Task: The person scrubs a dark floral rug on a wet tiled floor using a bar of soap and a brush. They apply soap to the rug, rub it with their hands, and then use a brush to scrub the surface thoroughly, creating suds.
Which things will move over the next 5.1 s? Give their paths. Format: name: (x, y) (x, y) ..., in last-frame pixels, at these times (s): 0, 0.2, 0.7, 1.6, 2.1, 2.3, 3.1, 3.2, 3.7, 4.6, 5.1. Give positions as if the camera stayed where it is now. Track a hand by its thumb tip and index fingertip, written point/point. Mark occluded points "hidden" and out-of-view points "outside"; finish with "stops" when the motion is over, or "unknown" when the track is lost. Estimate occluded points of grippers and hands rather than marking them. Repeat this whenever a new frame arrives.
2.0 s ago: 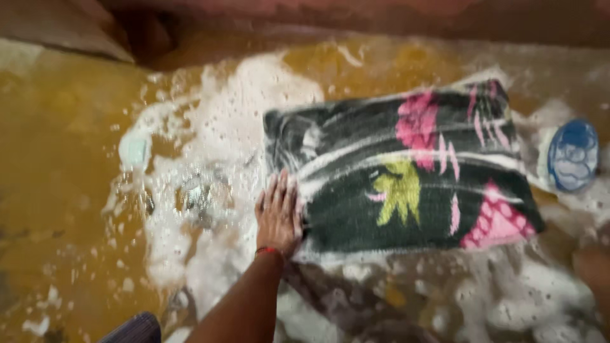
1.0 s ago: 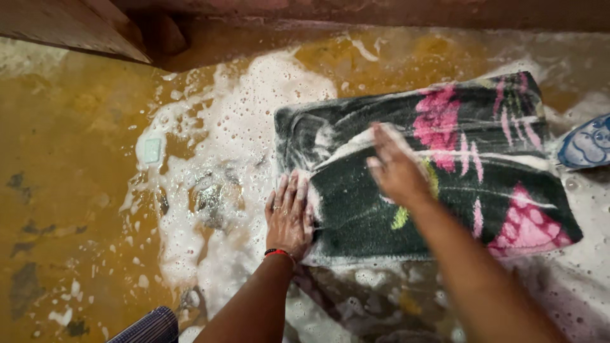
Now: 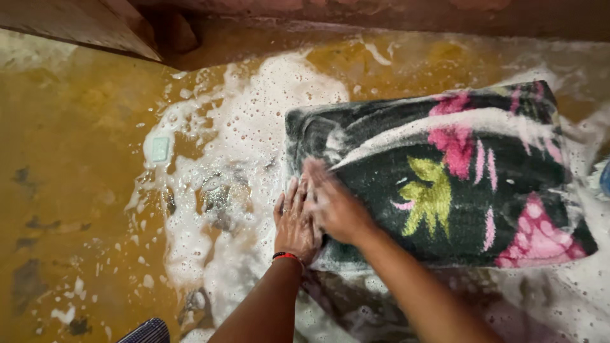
dark floral rug: (431, 179) (436, 178) (432, 177) (437, 177) (434, 183) (439, 179) (429, 181) (433, 186) (524, 50) (425, 165) (422, 164)
left hand: (317, 214)/(314, 183) (316, 213)/(313, 185) (316, 211)/(314, 178) (317, 213)/(314, 181) (318, 212)/(316, 181) (320, 211)/(317, 179) (320, 127)/(295, 128) (320, 132)/(297, 130) (292, 61)/(291, 42) (350, 180)/(335, 149) (350, 180)/(331, 148)
right hand: (313, 196)/(317, 158) (314, 181)/(310, 147) (499, 139)/(516, 108) (347, 138)/(338, 116) (452, 113)/(476, 78) (485, 119)/(524, 95) (532, 123)/(601, 113) (546, 127)/(593, 117) outside (455, 175)/(479, 147) (449, 175)/(473, 148)

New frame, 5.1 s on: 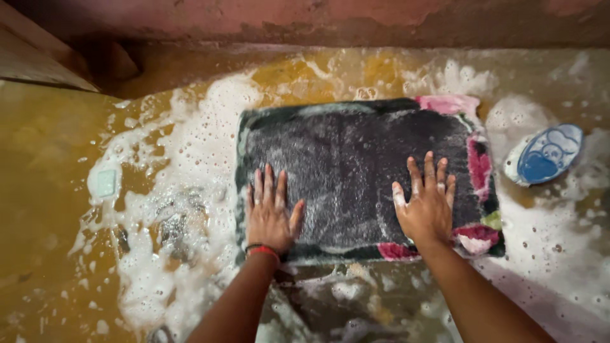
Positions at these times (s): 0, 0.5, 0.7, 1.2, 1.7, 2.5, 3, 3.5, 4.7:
dark floral rug: (367, 179) (365, 186) (371, 183) (368, 182) (365, 180) (366, 180) (362, 179) (365, 173) (367, 193)
left hand: (301, 204)/(278, 173) (304, 214)/(278, 186) (304, 210)/(280, 179) (304, 208)/(280, 179) (302, 217)/(277, 190) (304, 240)/(281, 209) (303, 241)/(280, 210) (304, 241)/(279, 211) (298, 232)/(279, 213)
right hand: (394, 187)/(411, 159) (396, 181)/(422, 155) (353, 201)/(383, 174) (394, 190)/(432, 172) (347, 224)/(370, 188) (322, 244)/(334, 215) (453, 206)/(496, 195) (443, 192)/(483, 170) (353, 231)/(364, 182)

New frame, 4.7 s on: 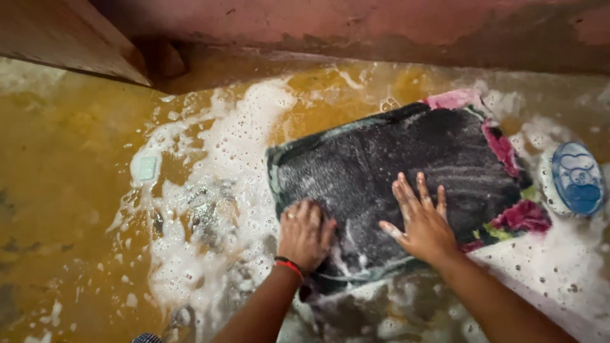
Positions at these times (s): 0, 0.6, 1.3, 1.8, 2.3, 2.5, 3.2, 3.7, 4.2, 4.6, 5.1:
dark floral rug: (400, 191) (424, 218) (433, 213) (430, 215) (435, 214) (432, 211) (428, 213) (425, 216) (410, 202) (384, 194) (389, 197)
left hand: (334, 219)/(316, 202) (324, 214)/(301, 182) (318, 216)/(301, 185) (318, 217)/(304, 187) (318, 217)/(316, 190) (319, 220)/(314, 192) (317, 216)/(315, 189) (316, 216)/(314, 188) (312, 212)/(305, 196) (313, 186)/(305, 192) (369, 173)/(357, 137)
right hand: (383, 225)/(398, 181) (412, 209)/(440, 183) (371, 203)/(369, 171) (330, 207)/(320, 182) (350, 171)/(353, 148) (312, 201)/(311, 177) (434, 121)/(440, 110) (503, 165)/(522, 158) (485, 166)/(528, 163) (409, 131)/(440, 99) (396, 138)/(415, 101)

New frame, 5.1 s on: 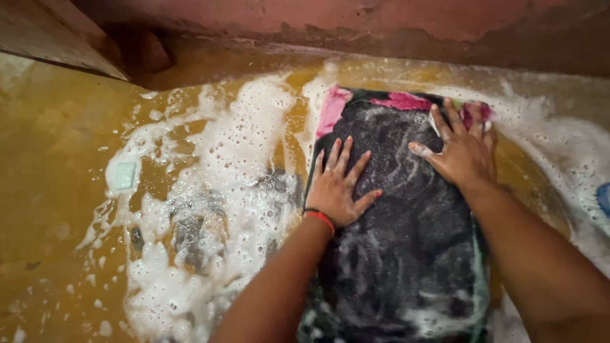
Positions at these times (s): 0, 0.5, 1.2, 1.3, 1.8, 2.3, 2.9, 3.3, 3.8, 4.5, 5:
dark floral rug: (402, 219) (437, 242) (454, 250) (452, 253) (448, 249) (451, 251) (453, 255) (416, 227) (405, 230) (409, 233) (407, 235)
left hand: (381, 193)/(366, 150) (395, 227)/(376, 188) (350, 215)/(327, 179) (348, 214)/(325, 180) (346, 213)/(324, 180) (344, 210)/(322, 178) (343, 222)/(315, 190) (347, 229)/(332, 221) (355, 191)/(343, 153) unknown
right hand: (411, 150)/(433, 106) (411, 162)/(408, 121) (369, 162)/(390, 121) (343, 188)/(347, 147) (382, 133)/(390, 113) (432, 142)/(465, 127) (486, 209)/(531, 195) (410, 173)/(428, 131) (372, 172)/(386, 130) (408, 168)/(421, 138) (458, 161)/(485, 138)

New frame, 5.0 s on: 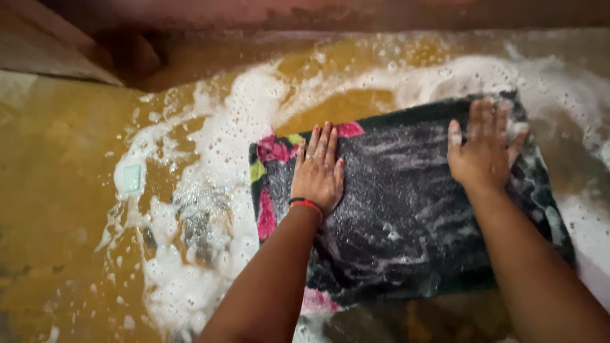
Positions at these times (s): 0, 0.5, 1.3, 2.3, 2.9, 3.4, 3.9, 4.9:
dark floral rug: (408, 205) (401, 202) (407, 194) (407, 189) (407, 191) (405, 187) (396, 186) (399, 179)
blue and white scrub brush: outside outside outside outside outside outside (410, 209) (571, 228)
left hand: (342, 161)/(332, 128) (343, 159)/(333, 125) (336, 221)/(325, 187) (338, 215)/(330, 181) (339, 214)/(329, 180) (336, 213)/(326, 178) (332, 213)/(323, 180) (304, 227)/(297, 196)
right hand: (455, 126)/(482, 101) (493, 193)/(554, 199) (479, 190)/(545, 188) (493, 190)/(513, 157) (472, 201)/(495, 168) (559, 165)/outside (391, 210)/(413, 167) (534, 226)/(584, 214)

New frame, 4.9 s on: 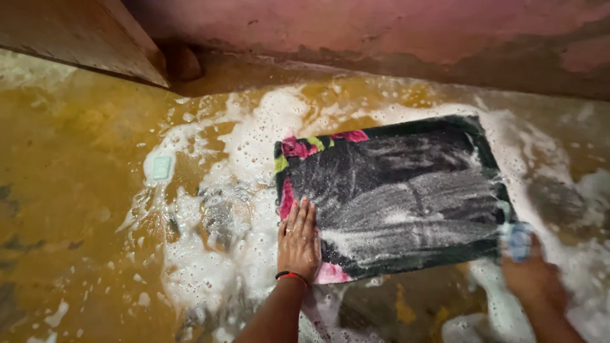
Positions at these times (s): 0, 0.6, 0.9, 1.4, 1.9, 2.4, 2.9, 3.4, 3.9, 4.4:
blue and white scrub brush: (518, 244) (346, 219) (515, 210) (327, 215) (487, 179) (368, 182) (400, 165) (438, 146) (346, 222) (495, 214)
left hand: (314, 231)/(311, 204) (316, 239)/(312, 210) (317, 239)/(312, 209) (317, 239)/(314, 214) (319, 239)/(314, 211) (318, 242)/(314, 212) (321, 241)/(318, 211) (321, 240)/(316, 212) (321, 242)/(316, 211) (318, 237)/(314, 209)
right hand: (493, 246)/(529, 240) (342, 237)/(360, 211) (493, 210)/(523, 213) (322, 231)/(340, 201) (463, 175)/(493, 178) (361, 196)/(382, 189) (384, 177)/(407, 170) (424, 157)/(442, 147) (339, 249)/(352, 212) (459, 211)/(489, 202)

